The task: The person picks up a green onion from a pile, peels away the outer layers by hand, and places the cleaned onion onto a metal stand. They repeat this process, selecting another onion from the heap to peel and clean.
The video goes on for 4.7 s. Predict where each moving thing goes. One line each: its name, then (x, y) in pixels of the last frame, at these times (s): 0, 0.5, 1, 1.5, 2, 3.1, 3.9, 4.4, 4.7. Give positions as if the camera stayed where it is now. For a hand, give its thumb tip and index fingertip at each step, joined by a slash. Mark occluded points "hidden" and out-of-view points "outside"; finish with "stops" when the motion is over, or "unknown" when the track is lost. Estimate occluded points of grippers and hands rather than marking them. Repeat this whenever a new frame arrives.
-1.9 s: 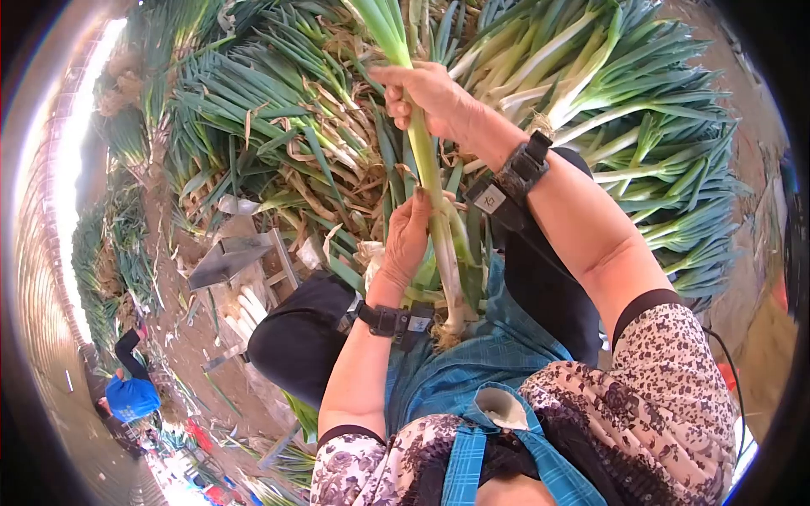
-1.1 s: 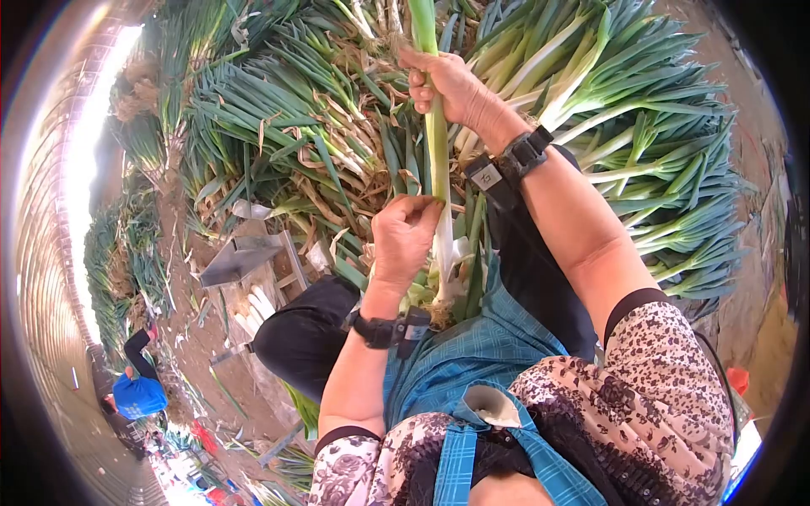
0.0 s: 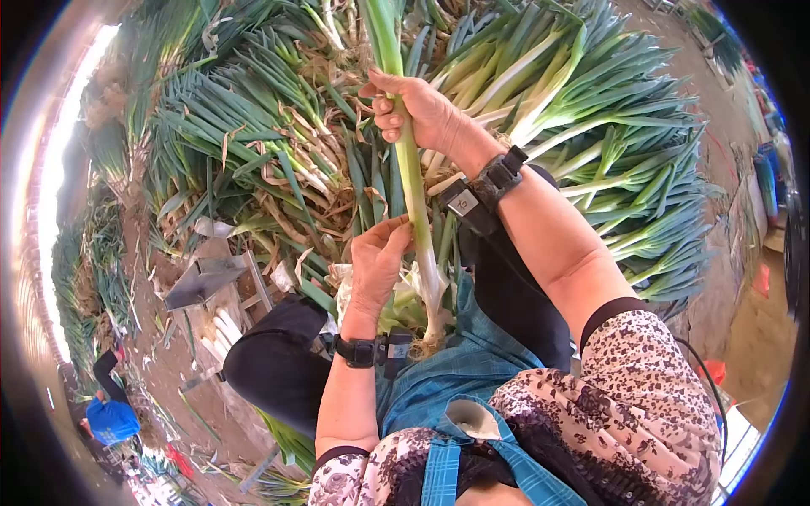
long green onion: (400, 114) (448, 103) (424, 112) (399, 93) (353, 116) (455, 122) (452, 135) (473, 145) (499, 76)
left hand: (407, 225)/(414, 219) (407, 281)/(419, 297) (402, 245)/(395, 235) (417, 261)/(418, 258) (404, 281)/(410, 274) (390, 296)/(394, 294) (415, 256)/(436, 250) (385, 337)/(432, 360) (366, 375)/(360, 370)
right hand: (373, 70)/(366, 94) (447, 31)/(433, 48) (416, 47)/(388, 73) (389, 68)/(346, 108) (335, 123)/(316, 158) (447, 79)/(432, 100) (457, 70)/(437, 87) (484, 67)/(474, 84) (513, 15)/(505, 30)

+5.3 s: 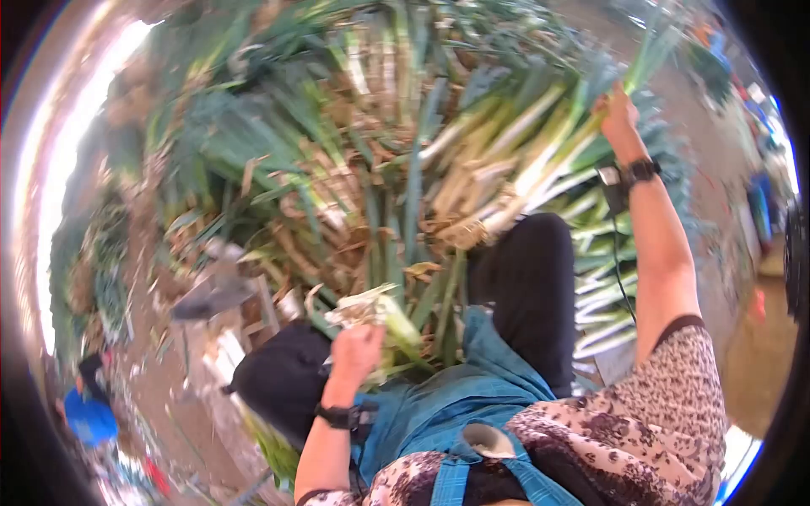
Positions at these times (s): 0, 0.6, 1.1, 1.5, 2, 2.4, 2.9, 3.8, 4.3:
long green onion: (597, 120) (634, 192) hidden hidden hidden hidden hidden hidden hidden
green onion with splayed leaves: hidden hidden hidden (339, 159) (322, 201) (372, 242) (363, 250) (403, 216) (396, 229)
left hand: (380, 330)/(371, 343) (387, 321)/(381, 315) (389, 305)/(378, 297) (344, 306)/(343, 289) (313, 214)/(316, 215) (362, 233)/(373, 230) (356, 245)/(362, 245) (398, 239)/(407, 234) (406, 271)/(411, 252)
right hand: (615, 81)/(610, 92) (650, 155)/(647, 164) (433, 124)/(434, 125) (351, 201)/(356, 201) (355, 276)/(355, 276) (373, 284)/(392, 293) (418, 323)/(436, 317) (391, 204)/(380, 207) (380, 219)/(378, 219)

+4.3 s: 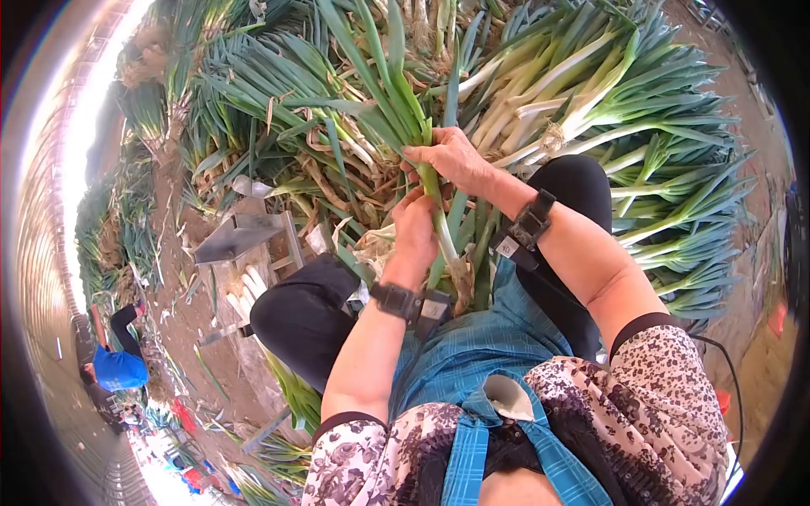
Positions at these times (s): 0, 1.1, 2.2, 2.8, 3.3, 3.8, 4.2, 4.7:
green onion with splayed leaves: (425, 162) (439, 161) (424, 146) (419, 155) (423, 140) (447, 115) (525, 68) (517, 83)
left hand: (435, 209)/(441, 189) (428, 221)/(434, 226) (445, 261)/(436, 262) (418, 202)/(417, 197) (424, 193)/(424, 193) (442, 239)/(427, 232) (434, 276)/(426, 274) (470, 234)/(464, 231)
right hand: (407, 150)/(405, 151) (426, 143)/(410, 146) (413, 123)/(401, 127) (407, 153)/(398, 149) (408, 136)/(404, 129) (434, 103)/(429, 91) (521, 28)/(515, 23) (524, 45)/(515, 49)

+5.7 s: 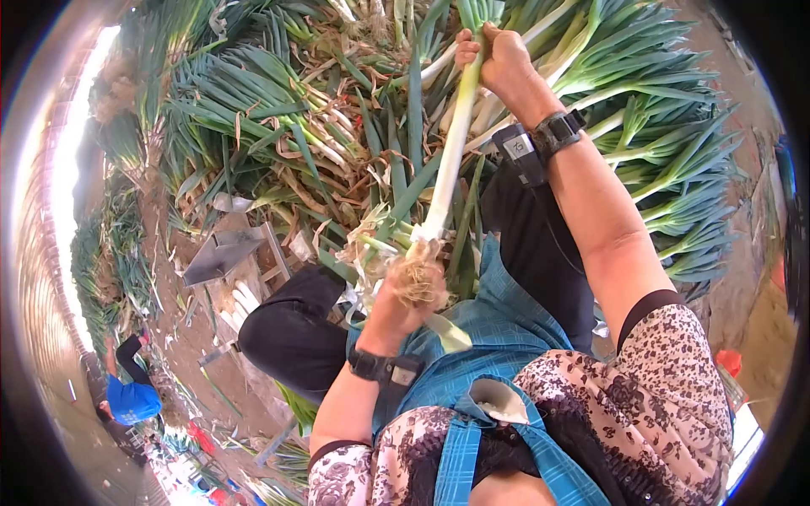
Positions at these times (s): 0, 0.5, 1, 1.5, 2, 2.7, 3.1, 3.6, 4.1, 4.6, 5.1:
green onion with splayed leaves: (472, 70) (460, 76) (479, 78) (474, 81) (672, 95) hidden hidden hidden hidden hidden hidden
thick leafy green onion: hidden hidden hidden hidden hidden (291, 118) (288, 104) (328, 164) (329, 146) (350, 163) (371, 162)
left hand: (413, 256)/(426, 270) (415, 257)/(399, 238) (392, 257)/(383, 248) (423, 290)/(429, 318) (404, 290)/(378, 285) (336, 256)/(325, 227) (343, 245)/(333, 217) (337, 171)/(362, 170) (326, 145)/(343, 142) (343, 162)/(344, 155) (359, 155)/(359, 147)
right hand: (483, 23)/(465, 30) (467, 24)/(455, 31) (496, 25)/(492, 31) (492, 39)/(481, 43) (663, 69)/(670, 60) (329, 169)/(340, 160) (348, 134)/(359, 124) (386, 270)/(413, 252) (352, 148)/(368, 162) (426, 225)/(443, 213) (404, 279)/(405, 273)

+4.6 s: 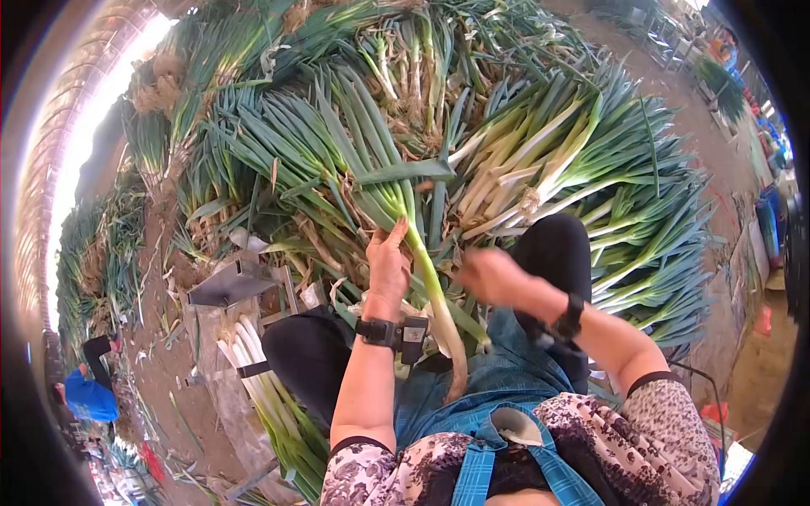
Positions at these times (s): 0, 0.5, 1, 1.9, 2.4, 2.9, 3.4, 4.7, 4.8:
thick leafy green onion: (405, 221) (423, 223) (467, 189) (452, 187) (436, 190) (443, 164) (447, 173) (473, 157) (467, 162)
left hand: (401, 219)/(400, 214) (416, 216)/(414, 210) (450, 232)/(449, 235) (463, 220)/(465, 208) (437, 234)/(434, 227) (434, 298)/(431, 295) (445, 207)/(436, 199) (449, 311)/(445, 303) (456, 267)/(433, 246)
right hand: (458, 281)/(470, 274) (453, 312)/(450, 310) (454, 164)/(450, 175) (441, 162)/(433, 165) (442, 197)/(425, 180) (434, 162)/(436, 142) (432, 166)/(434, 168) (464, 136)/(467, 132) (460, 140)/(461, 135)

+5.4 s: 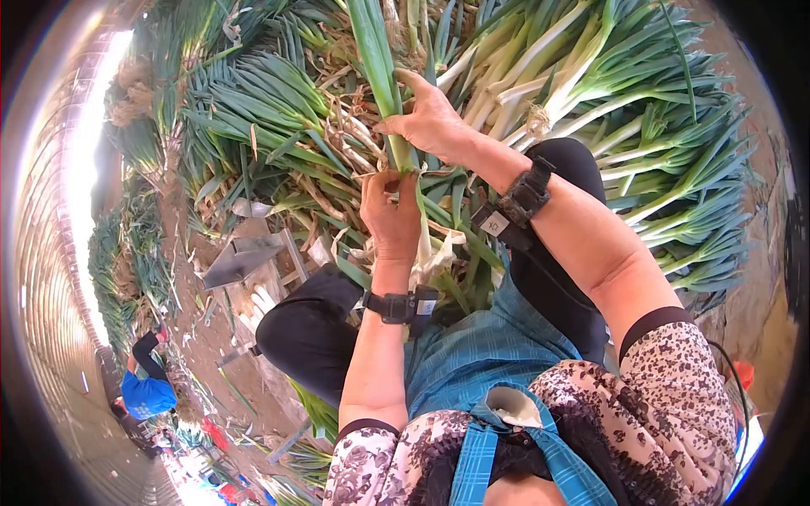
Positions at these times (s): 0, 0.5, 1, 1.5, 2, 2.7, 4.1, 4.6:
thick leafy green onion: (395, 133) (403, 122) (417, 103) (439, 109) (442, 107) (462, 89) (413, 117) (412, 131)
left hand: (409, 178)/(399, 175) (418, 200)/(417, 199) (398, 181)/(396, 185) (439, 190)/(442, 190) (444, 256)/(441, 264) (436, 271)/(447, 282) (428, 198)/(415, 196) (438, 211)/(426, 214)
right hand: (380, 126)/(396, 74) (384, 115)/(420, 68) (395, 72)/(388, 68) (434, 39)/(411, 82) (436, 44)/(409, 87) (446, 40)/(449, 46) (382, 108)/(408, 81) (381, 124)/(406, 104)

